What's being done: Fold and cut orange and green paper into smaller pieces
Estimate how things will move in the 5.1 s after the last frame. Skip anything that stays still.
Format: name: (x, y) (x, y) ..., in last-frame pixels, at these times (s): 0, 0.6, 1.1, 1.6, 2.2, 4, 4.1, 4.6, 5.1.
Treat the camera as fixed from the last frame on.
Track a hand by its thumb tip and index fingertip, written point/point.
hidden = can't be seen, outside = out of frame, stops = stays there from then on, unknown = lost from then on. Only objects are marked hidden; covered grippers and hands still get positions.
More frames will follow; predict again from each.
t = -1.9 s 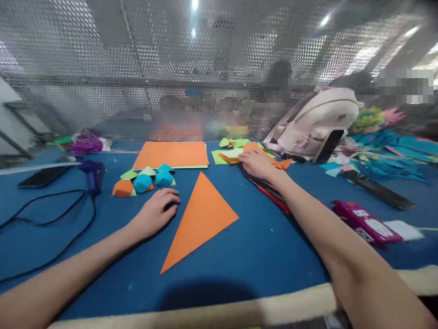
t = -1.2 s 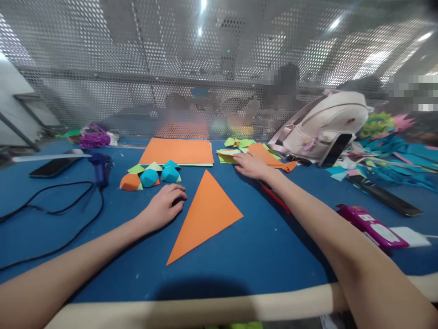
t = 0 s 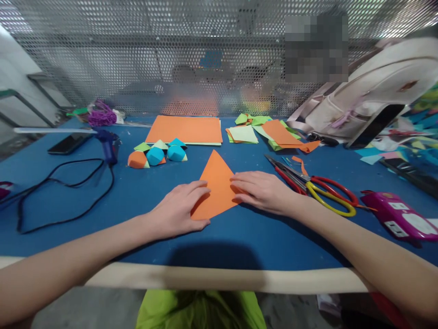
orange paper sheet: (217, 189) (227, 190) (219, 173) (212, 185) (216, 196) (226, 178) (225, 177) stops
left hand: (206, 220)/(209, 194) (207, 225)/(215, 190) (197, 180)/(200, 173) (191, 172)/(183, 164) (183, 180)/(190, 181) (192, 181)/(182, 195) (192, 180)/(178, 194) (196, 174)/(189, 176) (194, 176)/(199, 179)
right hand: (235, 196)/(230, 188) (244, 168)/(233, 169) (249, 163)/(254, 151) (241, 186)/(233, 166) (254, 192)/(238, 187) (256, 182)/(258, 191) (256, 181)/(256, 186) (255, 177)/(250, 164) (255, 177)/(249, 178)

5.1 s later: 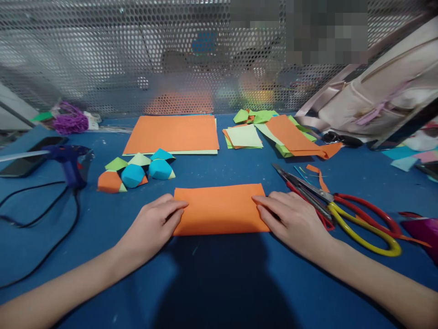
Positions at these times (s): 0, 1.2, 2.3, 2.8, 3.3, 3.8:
orange paper sheet: (220, 209) (216, 221) (190, 170) (203, 181) (228, 220) (229, 225)
left hand: (181, 206)/(189, 205) (181, 205)/(186, 201) (136, 187)/(134, 182) (144, 196)/(143, 189) (181, 229)/(182, 212) (187, 226)/(166, 241)
right hand: (262, 203)/(254, 200) (248, 289)/(242, 262) (219, 258)/(213, 219) (253, 214)/(246, 198) (288, 228)/(276, 210) (284, 225)/(295, 239)

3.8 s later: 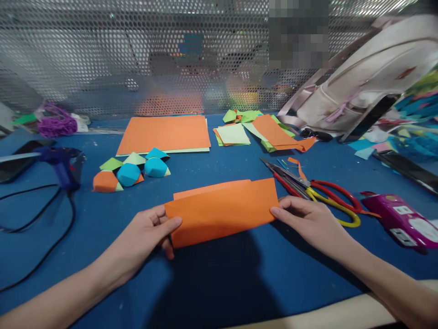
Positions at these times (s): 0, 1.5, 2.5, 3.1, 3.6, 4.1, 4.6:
orange paper sheet: (222, 213) (222, 210) (226, 222) (213, 217) stops
left hand: (185, 216)/(167, 232) (167, 225)/(179, 230) (176, 208)/(177, 213) (167, 199)/(170, 195) (170, 203)/(172, 198) (172, 206)/(170, 203) (174, 206)/(167, 203)
right hand: (269, 208)/(279, 220) (256, 176)/(249, 162) (252, 193)/(250, 179) (275, 205)/(250, 198) (253, 200)/(250, 209) (256, 195)/(256, 195) (257, 195)/(272, 193)

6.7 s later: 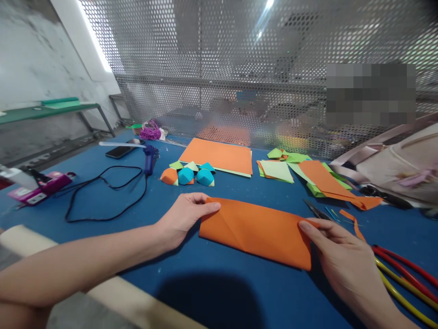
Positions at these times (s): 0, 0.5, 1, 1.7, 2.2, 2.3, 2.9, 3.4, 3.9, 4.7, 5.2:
left hand: (229, 206)/(213, 210) (225, 208)/(217, 213) (229, 208)/(215, 208) (227, 202)/(216, 208) (228, 201)/(215, 209) (228, 201)/(215, 209) (228, 200)/(217, 207) (226, 199)/(217, 206) (222, 201)/(213, 209) (213, 206)/(210, 208) (225, 219)/(236, 228)
right hand: (298, 221)/(302, 221) (299, 222)/(304, 220) (301, 222)/(303, 220) (304, 220)/(304, 219) (305, 218)/(304, 219) (305, 218)/(304, 219) (305, 217)/(303, 218) (309, 218)/(306, 222) (293, 217)/(289, 224) (284, 221)/(283, 227) (280, 223)/(271, 225)

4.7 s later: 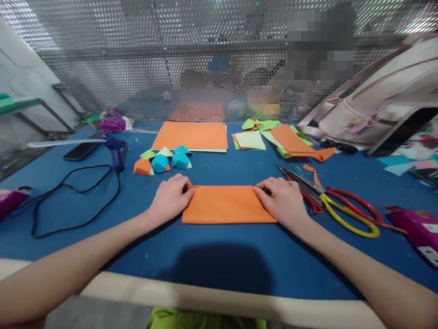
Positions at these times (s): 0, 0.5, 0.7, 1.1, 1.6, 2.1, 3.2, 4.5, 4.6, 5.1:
left hand: (192, 188)/(189, 191) (203, 197)/(216, 202) (204, 195)/(211, 201) (231, 192)/(226, 193) (230, 197)/(247, 195) (235, 200)/(243, 198) (233, 197)/(249, 193) stops
right hand: (256, 186)/(256, 192) (253, 189)/(246, 192) (254, 189)/(247, 192) (255, 190)/(247, 192) (261, 194)/(250, 190) (230, 209)/(217, 178) (225, 273)/(194, 227) (238, 280)/(205, 226) (244, 280)/(211, 227) (256, 286)/(220, 225)

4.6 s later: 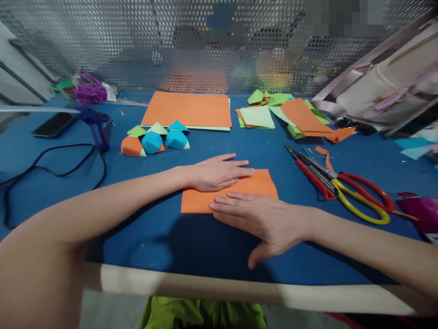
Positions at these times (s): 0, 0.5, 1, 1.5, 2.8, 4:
orange paper sheet: (229, 192) (229, 193) (229, 194) (233, 188) (228, 192) (232, 183)
left hand: (238, 182)/(253, 176) (235, 183)/(251, 179) (237, 187)/(246, 181) (243, 242)/(258, 217) (230, 218)/(240, 204) (190, 159)/(193, 166)
right hand: (248, 269)/(213, 215) (262, 277)/(223, 213) (264, 233)/(249, 185) (277, 196)/(251, 182) (264, 195)/(251, 179) (273, 168)/(274, 172)

